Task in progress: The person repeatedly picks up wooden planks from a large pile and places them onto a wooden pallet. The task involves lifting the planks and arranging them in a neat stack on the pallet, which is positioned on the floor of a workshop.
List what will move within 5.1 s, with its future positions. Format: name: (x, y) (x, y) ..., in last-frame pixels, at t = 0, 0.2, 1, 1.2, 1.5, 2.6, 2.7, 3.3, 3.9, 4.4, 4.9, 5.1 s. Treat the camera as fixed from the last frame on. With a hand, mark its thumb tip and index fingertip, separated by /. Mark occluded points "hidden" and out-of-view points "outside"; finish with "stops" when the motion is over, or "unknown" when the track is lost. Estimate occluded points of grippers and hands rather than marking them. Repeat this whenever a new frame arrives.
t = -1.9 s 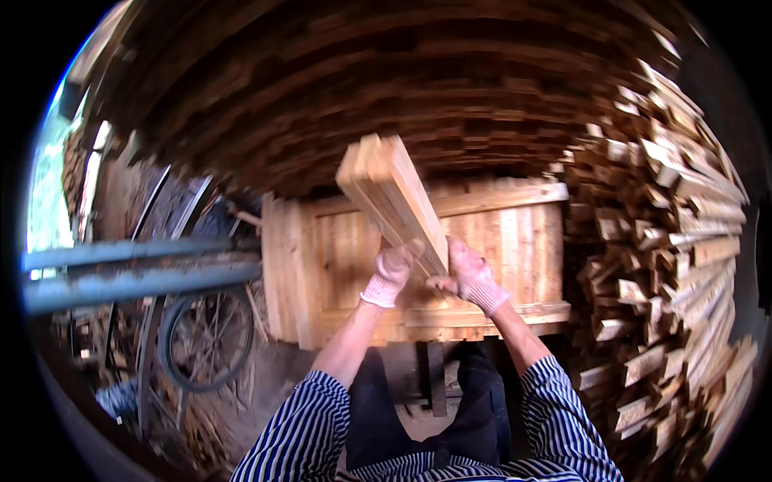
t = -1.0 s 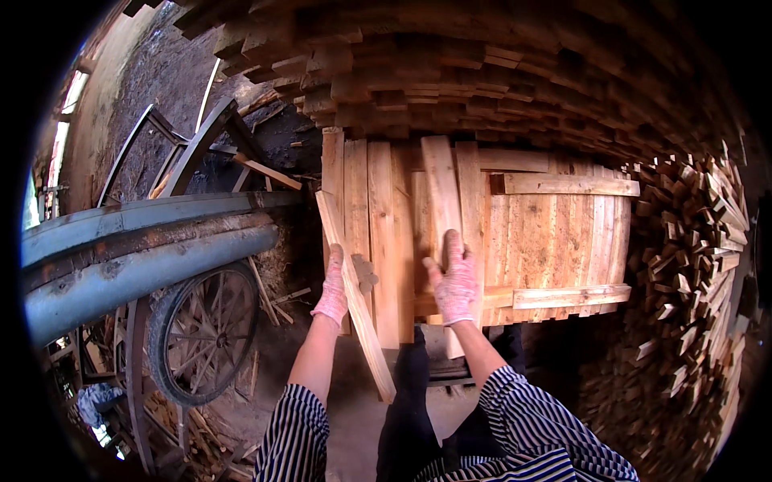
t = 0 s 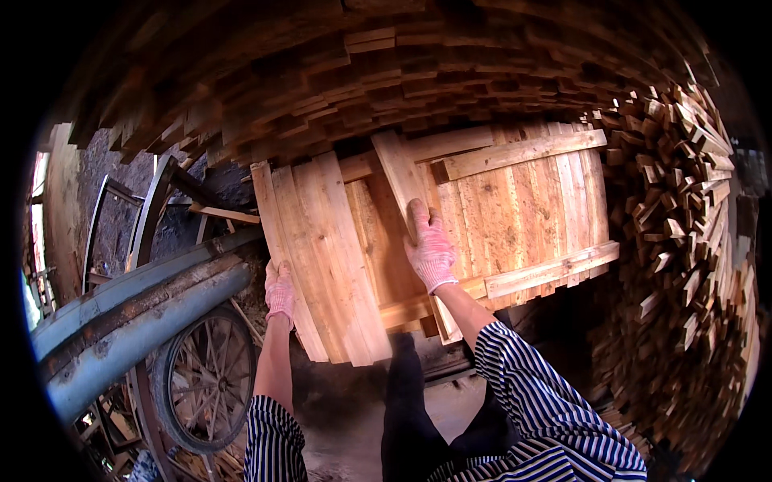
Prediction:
bundle of wooden planks: (416, 223) (390, 247) hidden hidden hidden hidden hidden hidden hidden hidden hidden hidden
bundle of wooden planks: hidden hidden (725, 169) (725, 169) (724, 170) (735, 215) (736, 221) (729, 233) (738, 249) (730, 271) (739, 270) (726, 254)
wooden plank with dark knot: hidden hidden (727, 199) (727, 199) (719, 196) (725, 223) (724, 228) (715, 233) (723, 245) (719, 272) (724, 269) (708, 251)
narrow wooden plank: hidden hidden hidden hidden hidden hidden hidden hidden (742, 228) (736, 218) (754, 250) (745, 262)
left hand: (283, 262)/(275, 257) (285, 264)/(278, 257) (552, 195)/(531, 156) (665, 181)/(665, 144) (702, 169)/(700, 145) (716, 230)/(700, 194) (717, 242)/(699, 205) (699, 264)/(686, 238) (708, 312)/(701, 261) (697, 221)/(699, 190) (712, 242)/(704, 232) (699, 275)/(685, 259)
right hand: (407, 239)/(418, 198) (364, 252)/(384, 216) (661, 232)/(677, 227) (713, 200)/(722, 212) (704, 193)/(711, 202) (719, 228)/(706, 226) (717, 236)/(702, 230) (704, 248)/(699, 249) (720, 269)/(709, 258) (707, 300)/(700, 277) (717, 283)/(707, 272) (711, 273)/(696, 260)

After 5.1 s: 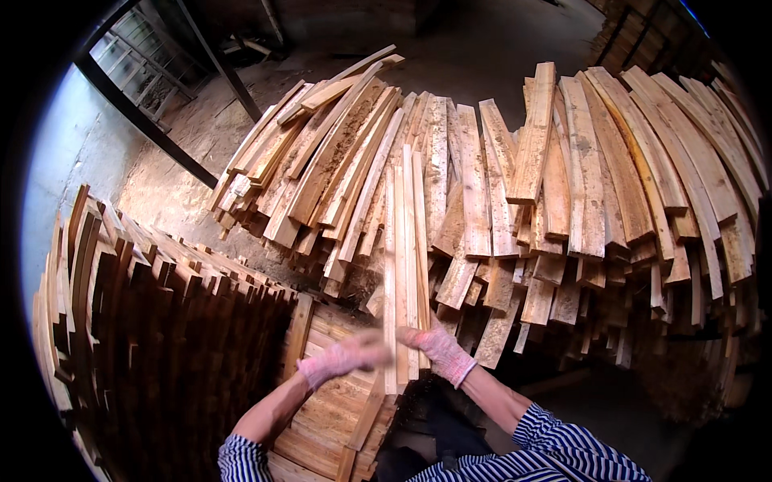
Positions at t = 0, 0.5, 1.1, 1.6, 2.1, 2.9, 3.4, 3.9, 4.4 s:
bundle of wooden planks: (405, 265) (285, 276) (261, 366) (305, 466) outside (282, 475) (302, 462) stops
wooden plank with dark knot: (421, 259) (320, 271) (296, 349) (324, 410) (335, 401) stops
narrow wooden plank: (391, 277) (262, 284) (251, 382) (292, 477) outside hidden hidden hidden hidden
left hand: (396, 347)/(388, 336) (316, 311)/(316, 280) (306, 375)/(295, 364) (299, 456)/(310, 447) (287, 474)/(305, 460) (304, 473)/(300, 466) (324, 475)/(293, 465) (318, 435)/(299, 429) (466, 212)/(452, 188)
right hand: (397, 334)/(411, 301) (360, 393)/(372, 330) (318, 387)/(305, 354) (339, 426)/(321, 403) outside/(312, 463) outside/(303, 468) (310, 467)/(303, 448) (371, 367)/(375, 332) (470, 281)/(496, 239)

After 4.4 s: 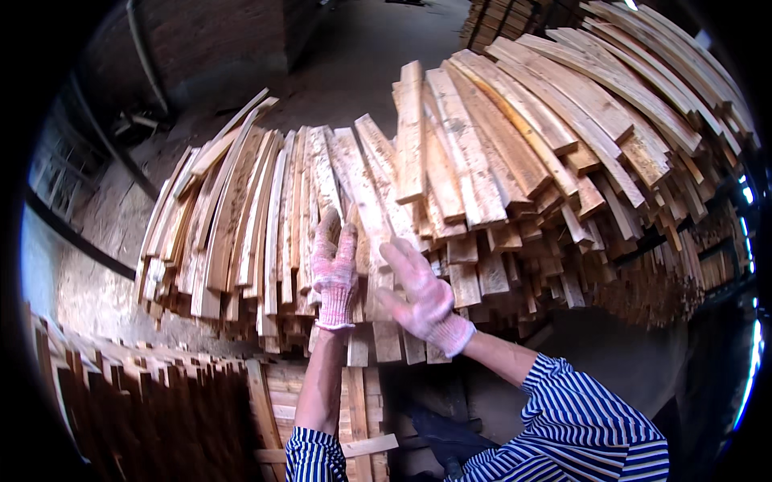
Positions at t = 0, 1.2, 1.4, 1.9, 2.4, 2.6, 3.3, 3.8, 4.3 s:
pair of wooden planks: (410, 130) (389, 135) (415, 138) (334, 140) (322, 340) (283, 363) (261, 466) outside outside
brown wooden plank: (464, 145) (464, 145) (464, 145) (380, 144) (347, 326) (303, 341) (277, 457) outside outside
left hand: (354, 229)/(336, 211) (408, 157)/(410, 163) (429, 148)/(417, 153) (358, 187)/(364, 187) (360, 413)/(316, 364) (286, 379)/(274, 359) (297, 450)/(278, 443) outside outside
right hand: (380, 292)/(389, 243) (406, 230)/(441, 178) (400, 237)/(451, 186) (357, 226)/(401, 202) (345, 368)/(337, 350) (325, 424)/(313, 369) (295, 447)/(262, 426) outside/(309, 475) outside/(307, 481)

